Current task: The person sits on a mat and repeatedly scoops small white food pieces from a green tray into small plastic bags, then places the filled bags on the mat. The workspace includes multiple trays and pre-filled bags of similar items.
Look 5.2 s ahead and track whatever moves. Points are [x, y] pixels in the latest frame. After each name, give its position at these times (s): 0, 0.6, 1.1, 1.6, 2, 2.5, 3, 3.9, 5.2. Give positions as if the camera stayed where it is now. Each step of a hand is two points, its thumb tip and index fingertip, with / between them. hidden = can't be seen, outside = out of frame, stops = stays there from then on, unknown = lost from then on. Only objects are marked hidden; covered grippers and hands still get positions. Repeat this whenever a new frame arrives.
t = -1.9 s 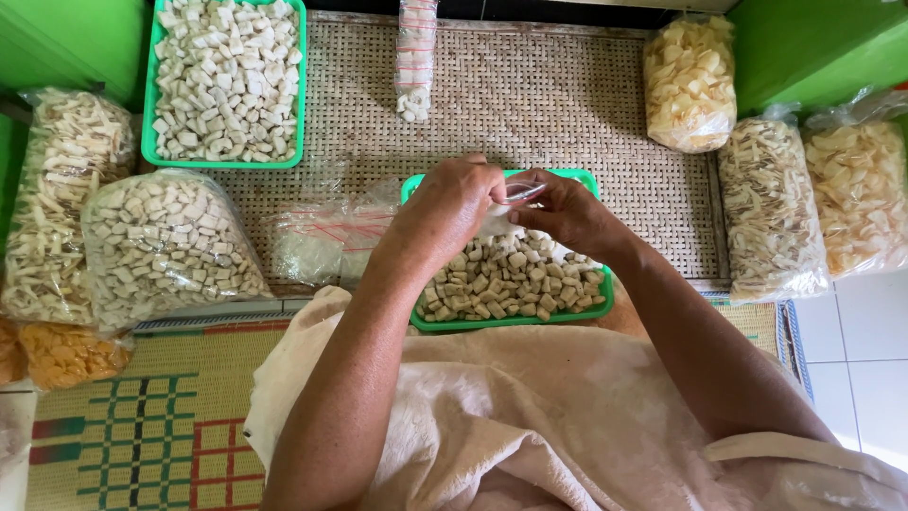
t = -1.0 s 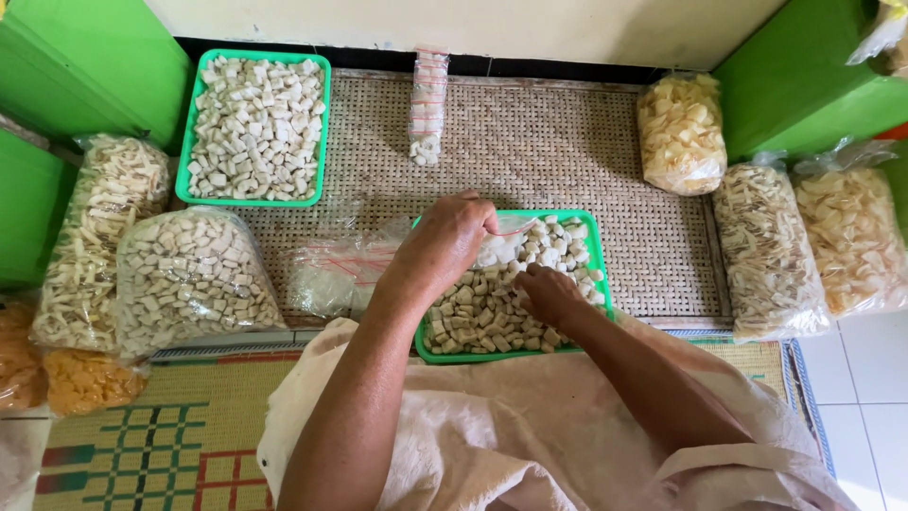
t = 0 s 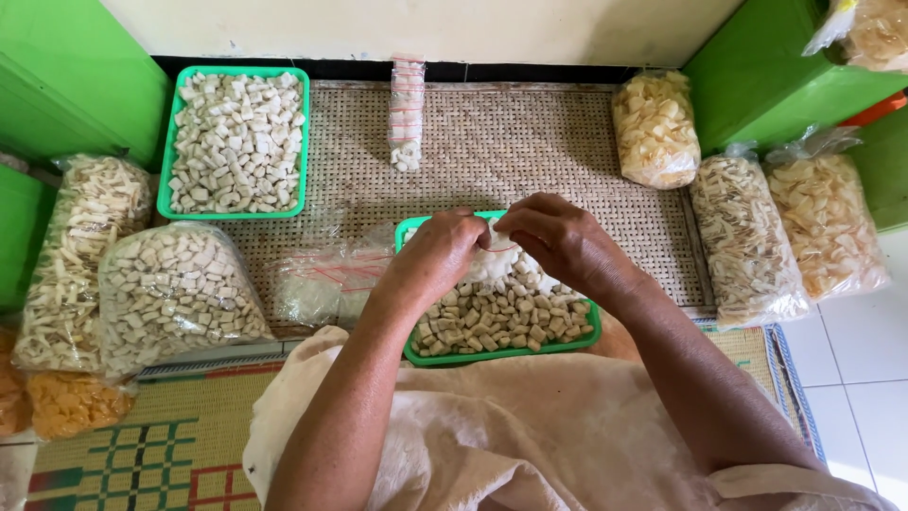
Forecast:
small clear zip bag: [492, 258] [492, 261] [491, 260] [495, 254] [499, 247] [499, 249] [502, 248] [503, 236] [404, 162]
left hand: [469, 248]/[478, 255] [479, 250]/[480, 256] [480, 246]/[485, 252] [477, 240]/[487, 237] [498, 254]/[505, 179] [502, 257]/[508, 178] [500, 244]/[503, 192] [484, 228]/[486, 224] [514, 234]/[523, 247]
right hand: [512, 235]/[501, 235] [510, 244]/[501, 239] [508, 254]/[502, 234] [514, 242]/[499, 234] [513, 240]/[499, 223] [517, 238]/[503, 228] [515, 236]/[506, 223] [511, 232]/[505, 219] [425, 168]/[429, 160]

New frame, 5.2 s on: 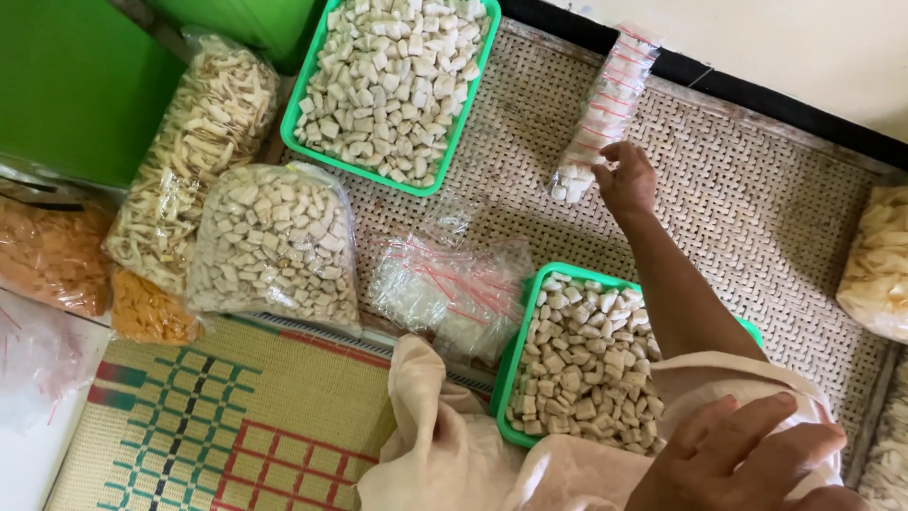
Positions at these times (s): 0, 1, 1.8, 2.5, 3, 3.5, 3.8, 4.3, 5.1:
small clear zip bag: hidden [477, 297] [477, 288] [838, 394] [824, 447] [822, 463] [810, 447] [799, 429] [673, 371]
left hand: [853, 496]/[839, 498] outside/[905, 505] [887, 476]/outside outside/[727, 255] [875, 437]/[843, 396] [828, 458]/[791, 415] [802, 451]/[785, 414] [736, 429]/[726, 412] [607, 361]/[626, 365]
right hand: [594, 165]/[603, 156] [474, 308]/[472, 304] [483, 297]/[477, 293] [851, 405]/[850, 420] outside outside [848, 492]/[878, 493] [863, 458]/[874, 459] [717, 386]/[763, 343]

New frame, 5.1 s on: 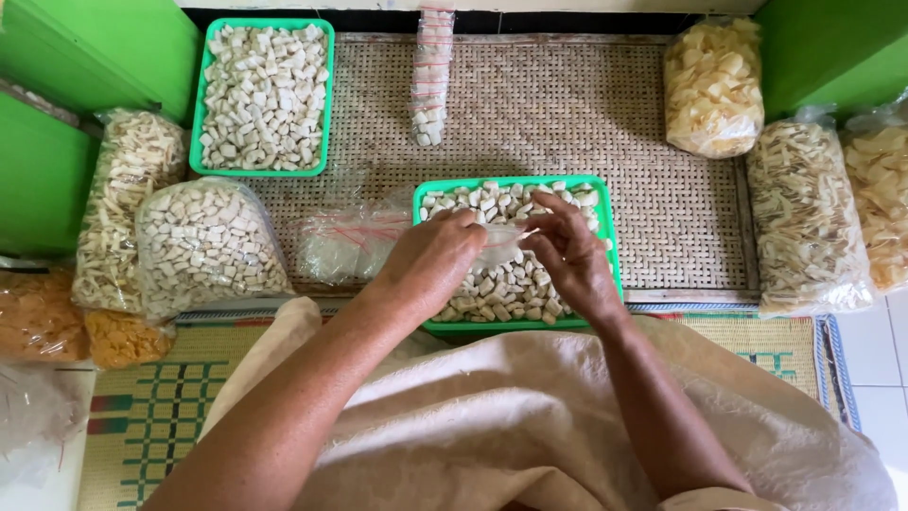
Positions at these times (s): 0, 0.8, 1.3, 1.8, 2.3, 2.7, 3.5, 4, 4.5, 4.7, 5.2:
small clear zip bag: [499, 244] [463, 216] [459, 223] [454, 209] [464, 221] [491, 232] [502, 257] [511, 245] [493, 226] [484, 234] [475, 234]
small white food piece: hidden hidden hidden hidden [475, 283] [538, 203] [492, 268] [493, 261] [481, 241] [473, 251] [463, 251]
left hand: [459, 259]/[470, 255] [435, 236]/[438, 239] [419, 236]/[431, 230] [417, 232]/[434, 229] [422, 236]/[435, 242] [455, 245]/[466, 254] [468, 253]/[472, 261] [478, 248]/[474, 258] [459, 228]/[460, 241] [450, 236]/[451, 250] [436, 233]/[441, 252]
right hand: [532, 242]/[537, 193] [483, 294]/[476, 279] [504, 248]/[497, 247] [451, 295]/[442, 286] [473, 305]/[469, 287] [539, 211]/[536, 178] [532, 233]/[519, 207] [509, 276]/[506, 254] [537, 235]/[535, 223] [530, 260]/[517, 249] [518, 253]/[521, 237]

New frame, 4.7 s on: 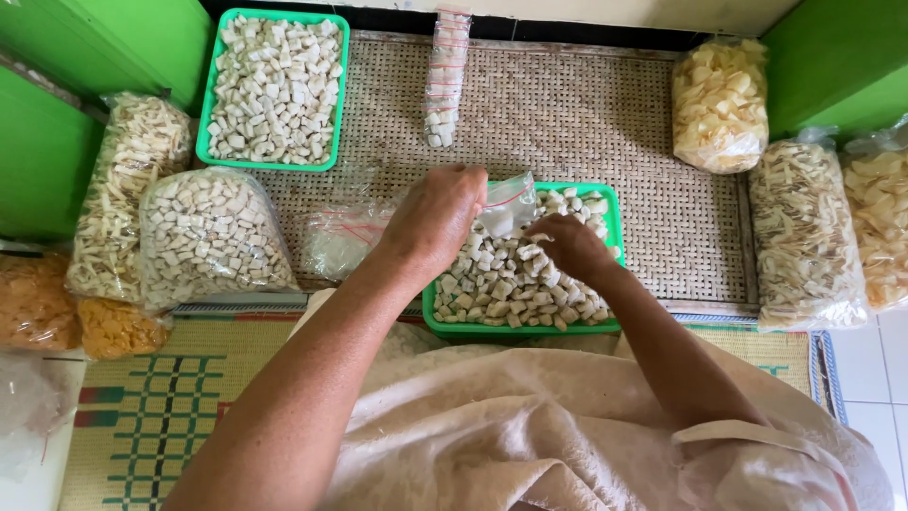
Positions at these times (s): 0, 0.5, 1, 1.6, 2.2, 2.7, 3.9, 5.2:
small clear zip bag: [506, 206] [497, 205] [506, 214] [494, 222] [499, 227] [515, 195] [519, 206] [513, 198]
small white food piece: hidden [529, 228] [520, 175] [494, 198] hidden hidden hidden hidden
left hand: [472, 207]/[473, 219] [458, 203]/[464, 221] [471, 210]/[479, 224] [474, 219]/[478, 224] [481, 216]/[492, 210] [496, 225]/[500, 199] [519, 242]/[520, 207] [504, 211]/[519, 172]
right hand: [539, 245]/[528, 233] [528, 237]/[532, 222] [541, 183]/[534, 157] [503, 202]/[490, 203] [523, 230]/[496, 214] [529, 191]/[515, 175] [540, 201]/[521, 191] [538, 207]/[529, 199]

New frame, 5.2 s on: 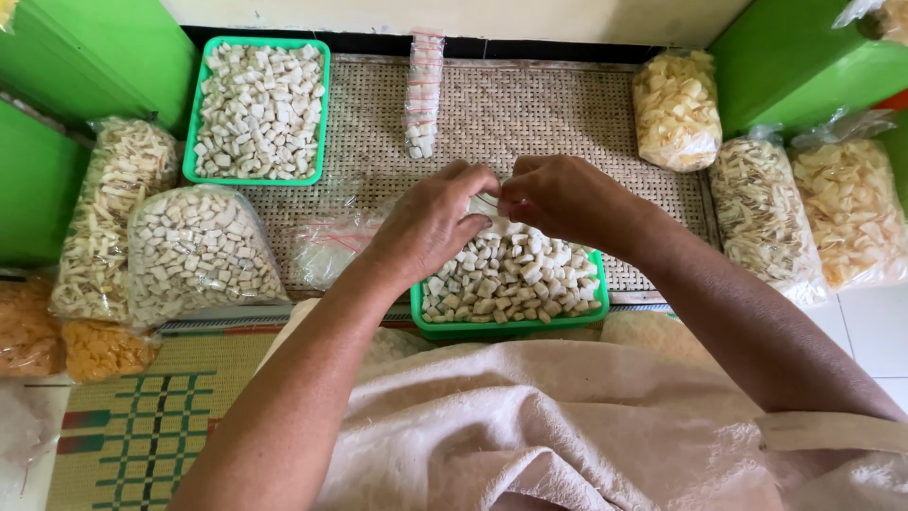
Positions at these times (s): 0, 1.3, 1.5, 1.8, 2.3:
small clear zip bag: [490, 213] [467, 220] [463, 219] [474, 224] [492, 236]
small white food piece: hidden [526, 264] [525, 260] [520, 200] [493, 207]
left hand: [482, 225]/[493, 188] [438, 220]/[444, 226] [436, 217]/[440, 227] [447, 222]/[447, 231] [468, 227]/[471, 229]
right hand: [513, 220]/[505, 213] [535, 281]/[529, 273] [527, 278]/[525, 270] [524, 205]/[526, 195] [506, 213]/[507, 203]

